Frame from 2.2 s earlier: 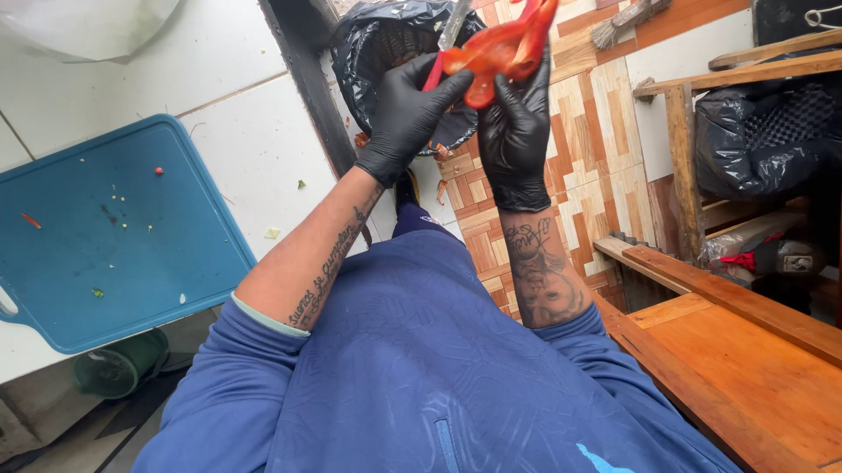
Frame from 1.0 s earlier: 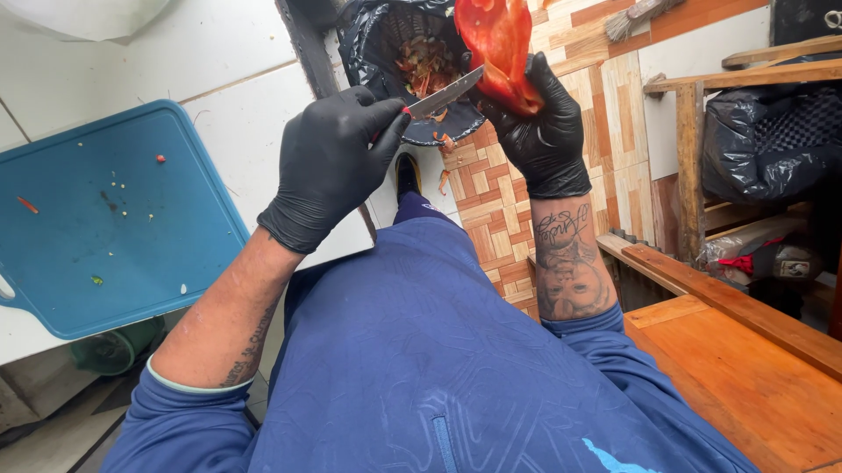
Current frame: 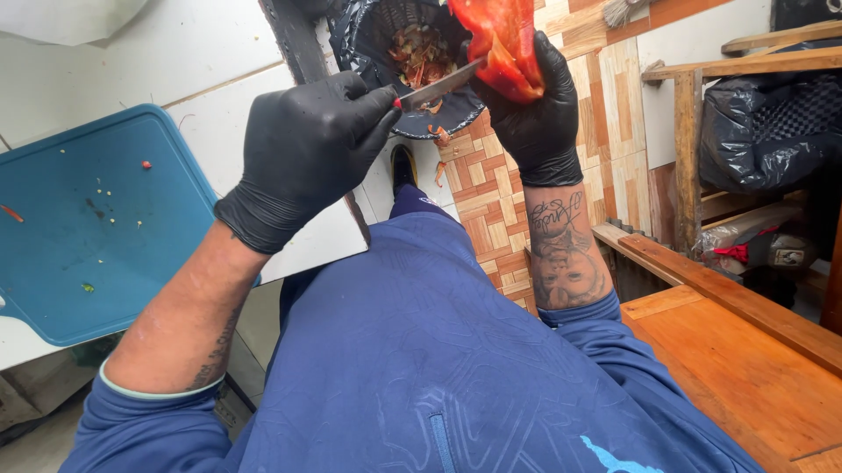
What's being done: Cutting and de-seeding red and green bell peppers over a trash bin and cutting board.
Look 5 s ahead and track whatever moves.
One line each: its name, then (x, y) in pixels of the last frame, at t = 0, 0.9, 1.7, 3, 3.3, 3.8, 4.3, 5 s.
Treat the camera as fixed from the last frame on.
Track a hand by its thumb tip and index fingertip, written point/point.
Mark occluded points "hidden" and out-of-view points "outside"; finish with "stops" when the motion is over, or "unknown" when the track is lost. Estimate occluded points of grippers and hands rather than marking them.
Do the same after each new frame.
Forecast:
red-handled knife: (428, 92) (454, 99) (497, 107) (27, 344) outside outside (47, 218) (97, 212)
cut red bell pepper piece: (503, 42) (514, 52) (528, 34) (14, 314) hidden hidden hidden hidden
red bell pepper: hidden hidden hidden hidden outside outside (153, 179) (132, 178)
left hand: (394, 111)/(393, 97) (425, 114)/(425, 104) (458, 128)/(467, 128) (44, 331)/(65, 330) outside outside (66, 266)/(75, 242) (118, 280)/(91, 239)
right hand: (509, 74)/(517, 38) (545, 64)/(509, 30) (499, 39)/outside (276, 169)/(261, 149) (151, 224)/(159, 207) (149, 324)/(78, 301) (157, 225)/(132, 138) (156, 209)/(104, 157)

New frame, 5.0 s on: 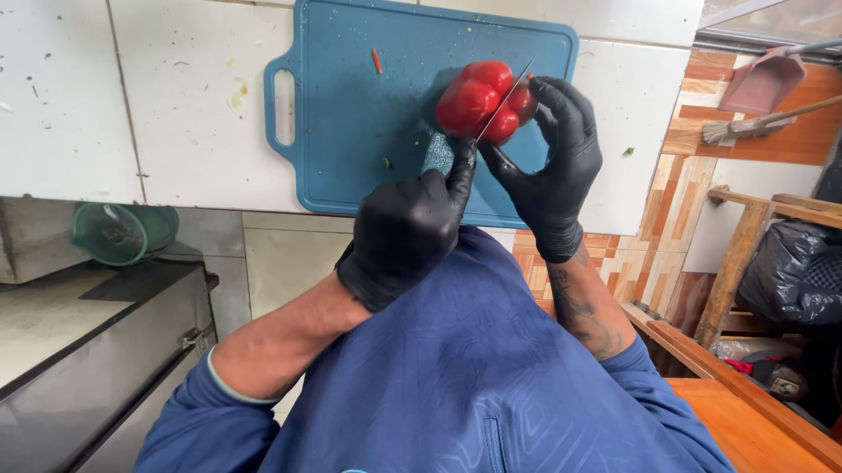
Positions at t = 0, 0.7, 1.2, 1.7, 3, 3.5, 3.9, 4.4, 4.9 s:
red-handled knife: (491, 121) (434, 168) (446, 161) (427, 155) (435, 154) (428, 144) (474, 156) (763, 155) outside
red bell pepper: (484, 104) (464, 126) (467, 106) (457, 108) (451, 124) (456, 117) (580, 120) (742, 164) (802, 154)
left hand: (433, 184)/(465, 139) (415, 210)/(433, 174) (408, 236)/(431, 182) (416, 190)/(434, 146) (404, 212)/(419, 167) (401, 200)/(420, 155) (438, 201)/(450, 170) (676, 166)/(738, 151) (822, 153)/outside
right hand: (479, 139)/(534, 82) (474, 155)/(520, 96) (462, 152)/(519, 95) (456, 154)/(509, 95) (466, 146)/(482, 108) (469, 150)/(485, 111) (601, 133)/(594, 105) (720, 191)/(792, 149) (799, 176)/outside

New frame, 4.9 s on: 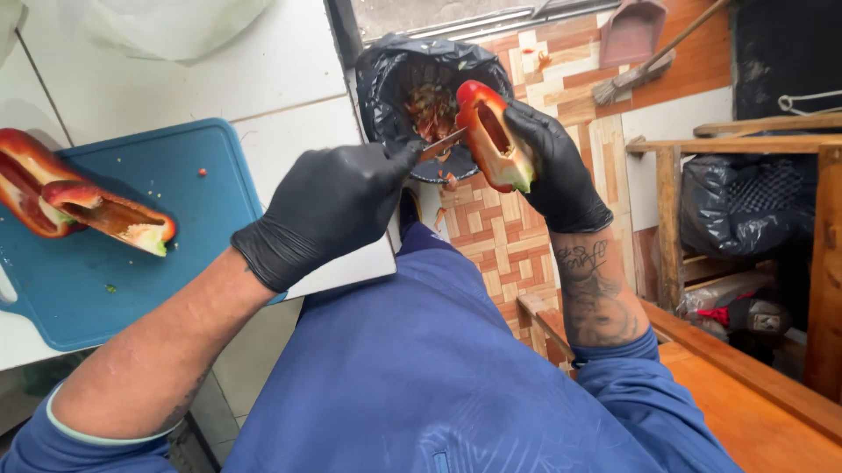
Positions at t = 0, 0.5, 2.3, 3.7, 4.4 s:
red-handled knife: (438, 146) (452, 127) (452, 132) (347, 97) hidden
red bell pepper: (495, 135) (499, 115) (516, 70) (440, 99) hidden
left hand: (395, 176)/(418, 139) (422, 151)/(440, 126) (429, 147)/(442, 130) (364, 138)/(377, 135) outside
right hand: (501, 156)/(507, 114) (514, 90)/(486, 87) (605, 70)/(536, 33) (496, 89)/(450, 95) (176, 261)/(160, 238)

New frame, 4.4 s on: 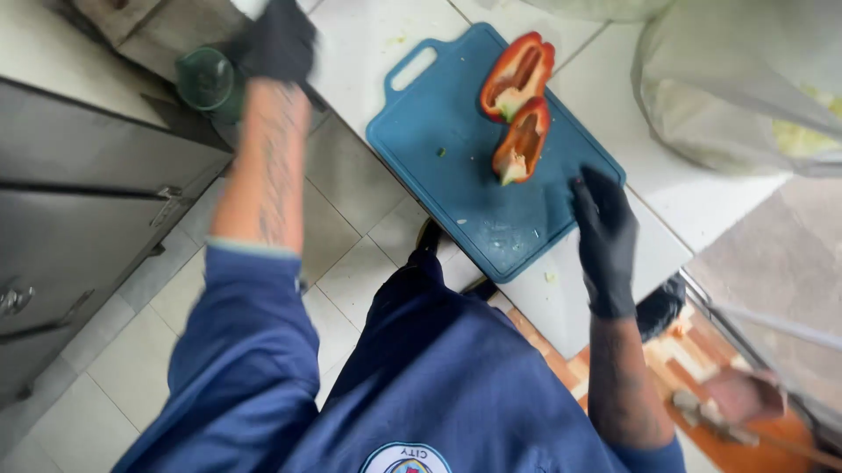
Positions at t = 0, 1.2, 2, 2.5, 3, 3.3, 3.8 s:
red-handled knife: hidden (774, 395) (809, 365) outside outside (812, 417) (789, 419)
red bell pepper wedge: (521, 142) (835, 398) (840, 413) (815, 405) (828, 419) outside outside
left hand: (278, 1)/(294, 9) (739, 380)/(761, 378) (765, 366)/(760, 370) (836, 371)/outside (814, 396)/(829, 393) (784, 402)/(783, 399) (760, 407)/(763, 399)
right hand: (577, 190)/(583, 168) (800, 392)/outside (808, 397)/outside outside outside/(831, 392) (836, 402)/outside outside

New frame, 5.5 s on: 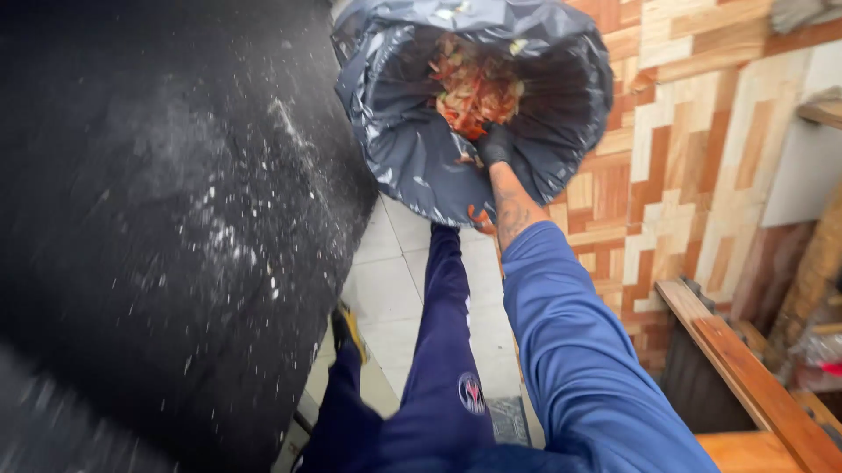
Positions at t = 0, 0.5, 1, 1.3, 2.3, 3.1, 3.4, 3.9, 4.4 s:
red-handled knife: hidden hidden hidden (115, 397) (287, 380) outside (61, 448) outside outside
red bell pepper wedge: (463, 121) (457, 135) (466, 114) (516, 200) (395, 438) outside (101, 435) hidden hidden
right hand: (480, 138)/(481, 127) (466, 144)/(467, 139) (477, 143)/(477, 130) (510, 243)/(524, 241) outside/(457, 463) outside/(254, 464) outside/(134, 462) (48, 431)/(21, 398) outside

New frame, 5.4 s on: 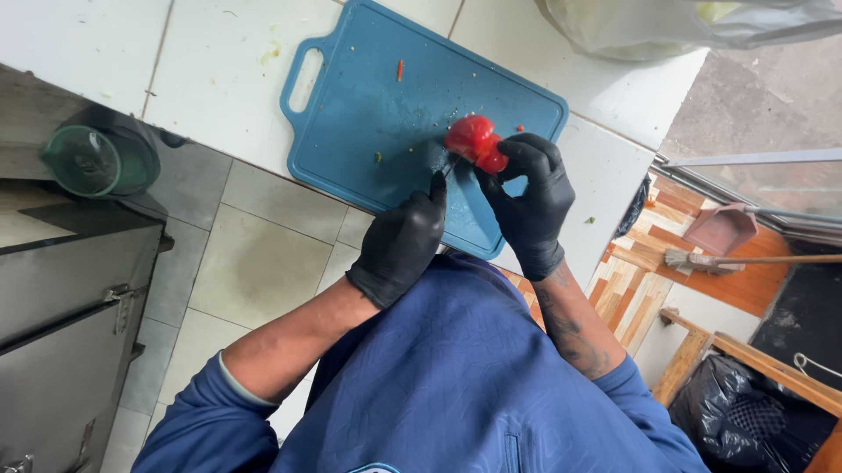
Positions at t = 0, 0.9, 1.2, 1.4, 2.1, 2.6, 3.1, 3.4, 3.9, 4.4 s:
red-handled knife: (446, 168) (624, 194) (770, 240) (840, 270) outside (803, 298) (826, 293) (802, 270) (823, 261) (803, 268)
red bell pepper half: (476, 143) (662, 193) (688, 255) (716, 278) (796, 263) (793, 235) (838, 246) outside (803, 241) (797, 245)
left hand: (423, 213)/(438, 170) (545, 202)/(599, 188) (706, 215)/(739, 215) (804, 256)/(790, 235) (836, 292)/outside (780, 299)/(778, 293) (791, 289)/(787, 299) (771, 273)/(776, 274) (791, 263)/(789, 260) (773, 256)/(775, 264)
right hand: (482, 167)/(505, 147) (741, 203)/(710, 164) (774, 264)/(719, 249) (809, 290)/(758, 271) outside outside outside outside outside outside

